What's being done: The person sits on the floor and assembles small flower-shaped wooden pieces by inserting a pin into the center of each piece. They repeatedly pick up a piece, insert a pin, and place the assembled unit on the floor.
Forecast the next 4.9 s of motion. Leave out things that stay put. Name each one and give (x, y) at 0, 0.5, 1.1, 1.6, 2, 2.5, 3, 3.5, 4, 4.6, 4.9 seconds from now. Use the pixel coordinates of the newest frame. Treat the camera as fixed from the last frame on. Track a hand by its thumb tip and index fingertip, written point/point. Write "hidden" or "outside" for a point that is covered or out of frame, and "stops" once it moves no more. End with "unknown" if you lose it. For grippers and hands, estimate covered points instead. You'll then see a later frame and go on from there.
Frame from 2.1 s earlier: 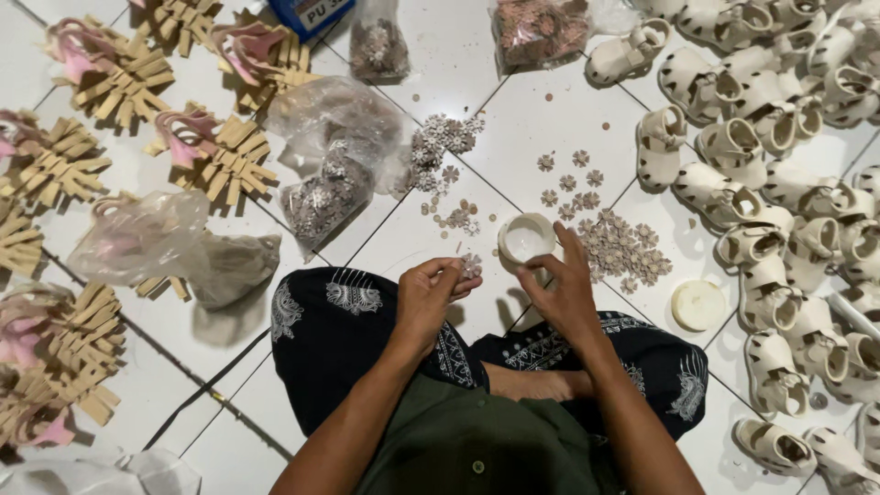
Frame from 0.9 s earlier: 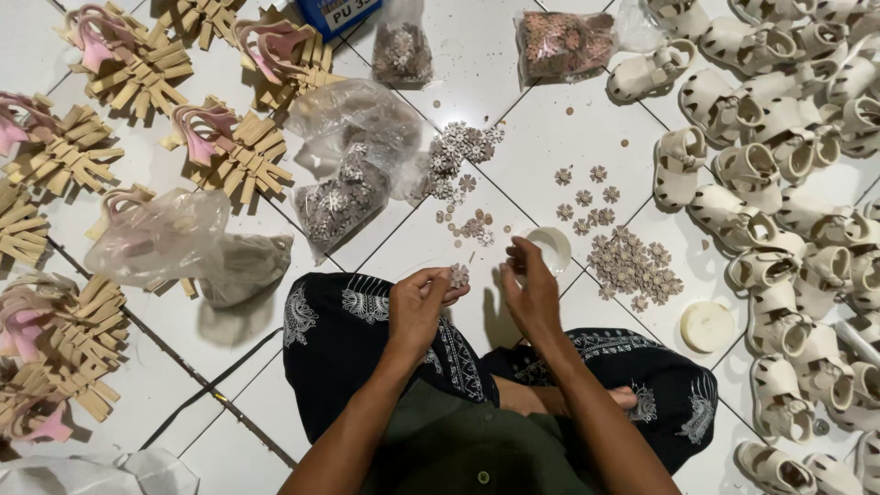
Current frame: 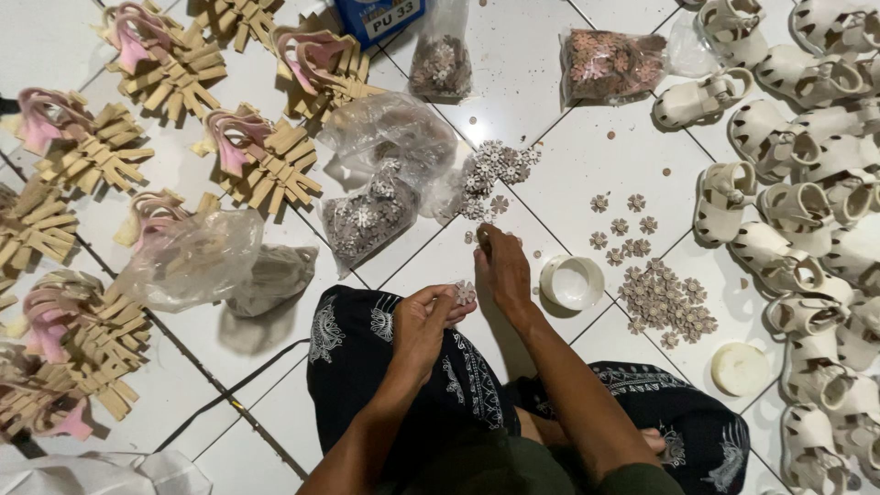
small flower-shaped piece: (465, 293) (467, 292) (531, 314) (540, 321) (539, 323) (539, 328) (549, 335) (550, 346) (547, 345) (544, 347) (547, 356)
tiny round center pin: hidden hidden (574, 338) (572, 343) (564, 341) (550, 331) (549, 336) (548, 340) (547, 345) (544, 347) hidden
left hand: (450, 291)/(462, 290) (456, 289)/(466, 289) (517, 309)/(527, 310) (528, 314)/(537, 315) (529, 319)/(539, 316) (534, 326)/(544, 321) (538, 332)/(552, 331) (545, 348)/(551, 342) (530, 329)/(544, 340) (523, 326)/(543, 339) (542, 350)/(548, 349)
right hand: (476, 250)/(480, 225) (492, 255)/(499, 230) (585, 340)/(603, 308) (581, 349)/(602, 315) (566, 351)/(591, 321) (555, 342)/(580, 313) (558, 339)/(580, 302) (566, 344)/(584, 308) (573, 341)/(580, 312) (564, 347)/(581, 307) (559, 350)/(575, 312)

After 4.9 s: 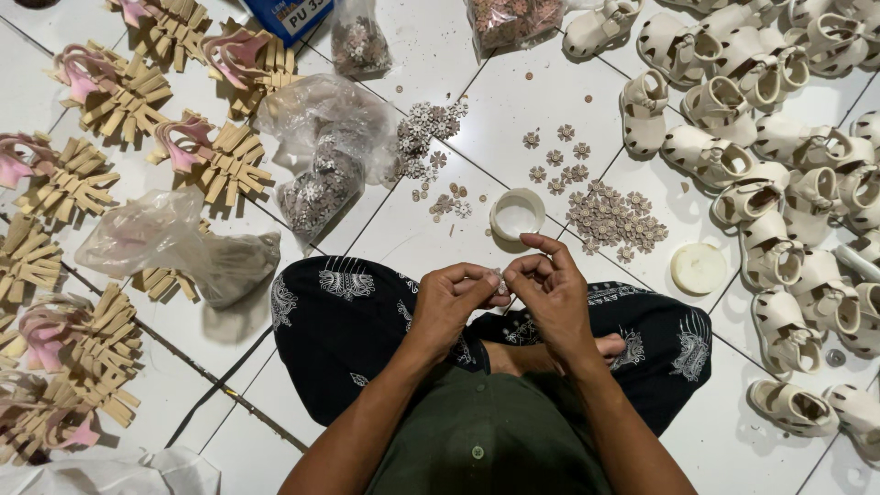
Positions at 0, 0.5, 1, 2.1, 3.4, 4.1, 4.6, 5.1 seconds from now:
left hand: (493, 278)/(502, 280) (494, 277)/(501, 280) (494, 284)/(497, 283) (446, 271)/(447, 277) (455, 247)/(457, 246) (437, 253)/(445, 251) (447, 253)/(453, 249) (469, 255)/(477, 251)
right hand: (509, 275)/(520, 240) (510, 276)/(521, 240) (505, 283)/(521, 244) (628, 187)/(656, 172) (472, 243)/(478, 229) (501, 244)/(519, 224) (515, 252)/(529, 248) (482, 270)/(482, 249)

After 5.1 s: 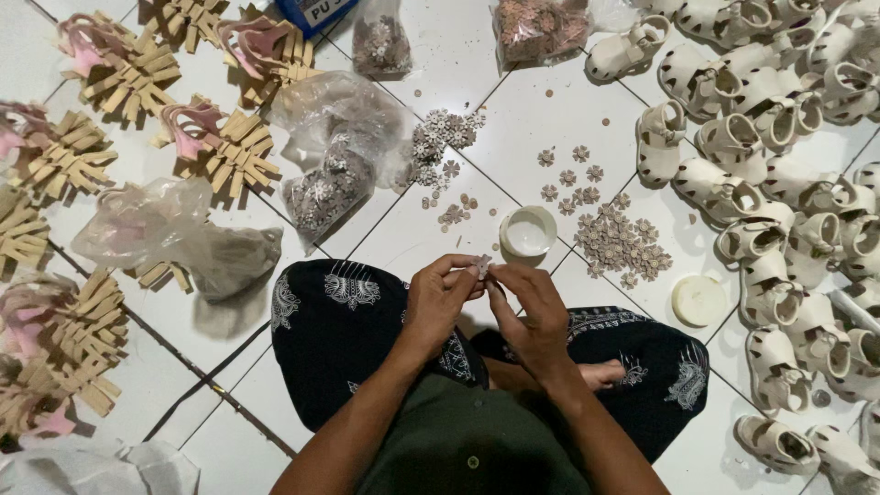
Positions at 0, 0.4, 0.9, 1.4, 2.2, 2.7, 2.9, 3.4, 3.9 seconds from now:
small flower-shaped piece: (481, 267) (484, 266) (486, 267) (484, 270) (464, 268) (477, 263) (476, 262) (475, 270) (438, 266)
left hand: (476, 269)/(483, 264) (475, 266)/(487, 264) (479, 266)/(490, 263) (471, 267)/(484, 266) (454, 266)/(465, 267) (466, 266)/(476, 262) (468, 266)/(478, 261) (467, 267)/(478, 264) (426, 266)/(436, 266)
right hand: (489, 287)/(492, 266) (495, 289)/(491, 267) (494, 293)/(489, 266) (522, 284)/(519, 266) (518, 252)/(537, 242) (492, 288)/(483, 265) (487, 287)/(479, 264) (495, 292)/(493, 275) (470, 225)/(480, 206)

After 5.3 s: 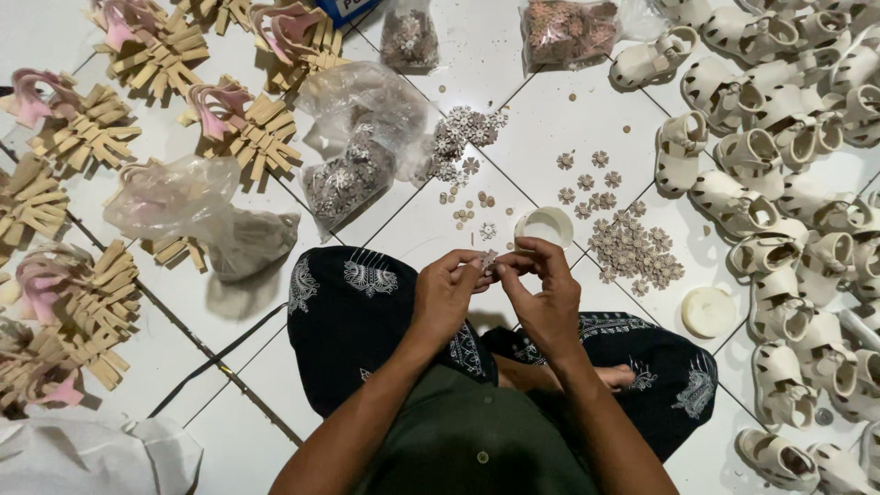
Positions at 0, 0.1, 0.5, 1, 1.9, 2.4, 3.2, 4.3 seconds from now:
small flower-shaped piece: (488, 261) (489, 263) (495, 265) (498, 270) (497, 275) (504, 272) (512, 281) (510, 289)
tiny round center pin: (496, 264) (495, 263) (495, 265) (498, 270) (497, 275) (504, 272) hidden (511, 289)
left hand: (479, 261)/(489, 259) (479, 264)/(490, 259) (481, 261)/(494, 263) (486, 265)/(499, 267) (485, 270)/(500, 273) (491, 270)/(503, 276) (507, 283)/(517, 286) (479, 261)/(508, 284)
right hand: (501, 269)/(518, 240) (501, 268)/(519, 241) (526, 261)/(545, 233) (518, 272)/(522, 240) (512, 274)/(529, 238) (518, 278)/(534, 245) stops

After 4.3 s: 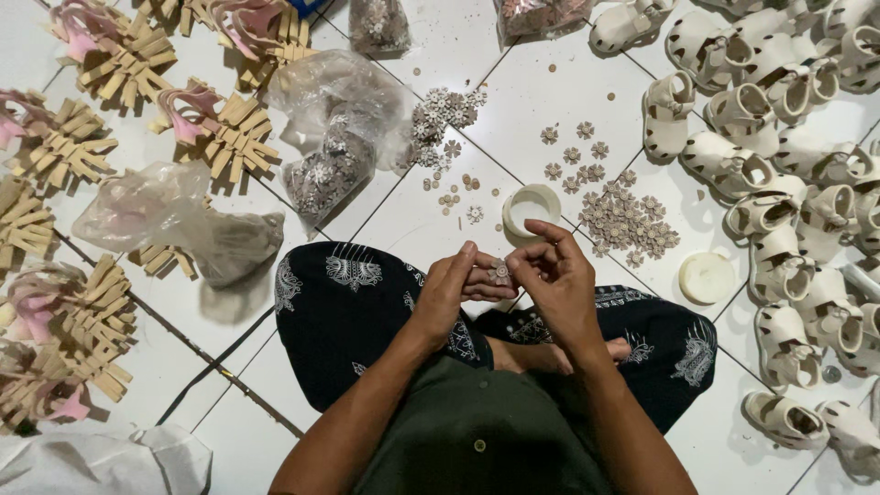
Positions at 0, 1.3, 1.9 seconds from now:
left hand: (466, 246)/(498, 267) (496, 272)/(505, 276) (503, 294)/(508, 283)
right hand: (512, 262)/(527, 227) (523, 272)/(530, 244) (531, 271)/(546, 241)

